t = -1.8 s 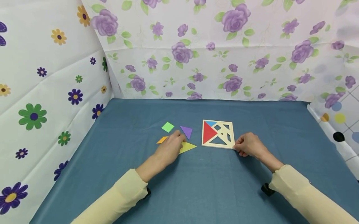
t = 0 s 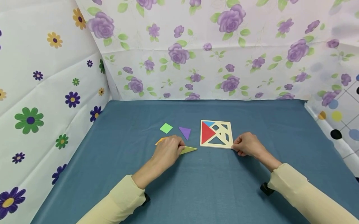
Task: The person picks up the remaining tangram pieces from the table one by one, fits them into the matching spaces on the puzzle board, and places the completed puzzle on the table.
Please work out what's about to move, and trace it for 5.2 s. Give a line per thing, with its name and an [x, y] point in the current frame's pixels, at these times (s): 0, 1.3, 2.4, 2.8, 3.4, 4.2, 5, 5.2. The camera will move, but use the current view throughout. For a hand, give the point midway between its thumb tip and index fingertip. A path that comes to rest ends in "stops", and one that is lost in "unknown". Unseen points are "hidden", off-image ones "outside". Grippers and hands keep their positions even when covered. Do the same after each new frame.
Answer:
large yellow triangle tangram piece: [187, 150] [204, 138] [219, 138] [221, 138] [221, 141] stops
left hand: [182, 146] [200, 133] [216, 130] [217, 131] [217, 133] [218, 134] [216, 132] [215, 132]

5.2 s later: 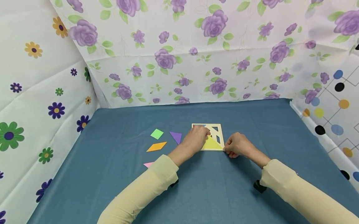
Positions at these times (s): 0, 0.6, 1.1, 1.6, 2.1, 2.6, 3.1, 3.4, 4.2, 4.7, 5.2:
left hand: [205, 134] [205, 134] [205, 137] [204, 138] [204, 140] [203, 141] [203, 138] [201, 138] [186, 140] [172, 141] [161, 144]

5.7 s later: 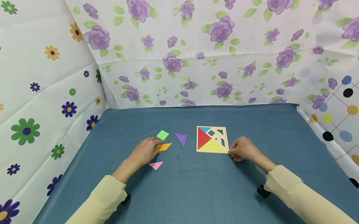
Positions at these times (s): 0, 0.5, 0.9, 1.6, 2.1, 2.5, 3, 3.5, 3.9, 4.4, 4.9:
orange parallelogram tangram piece: [163, 147] [164, 147] [165, 146] [164, 146] [165, 146] [165, 146] [163, 144] [159, 141] [155, 140] [154, 141] [153, 144]
left hand: [160, 146] [161, 146] [161, 146] [161, 146] [161, 148] [161, 147] [161, 145] [157, 143] [157, 136] stops

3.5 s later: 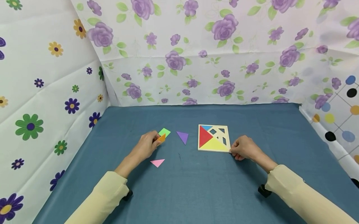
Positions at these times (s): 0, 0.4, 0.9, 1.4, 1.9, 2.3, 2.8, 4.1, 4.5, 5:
orange parallelogram tangram piece: [161, 139] [158, 138] [156, 139] [156, 141] [155, 139] [166, 135] [186, 131] [220, 134] [223, 134] [227, 137]
left hand: [159, 141] [159, 134] [158, 134] [158, 133] [156, 133] [163, 129] [182, 123] [216, 124] [219, 124] [224, 126]

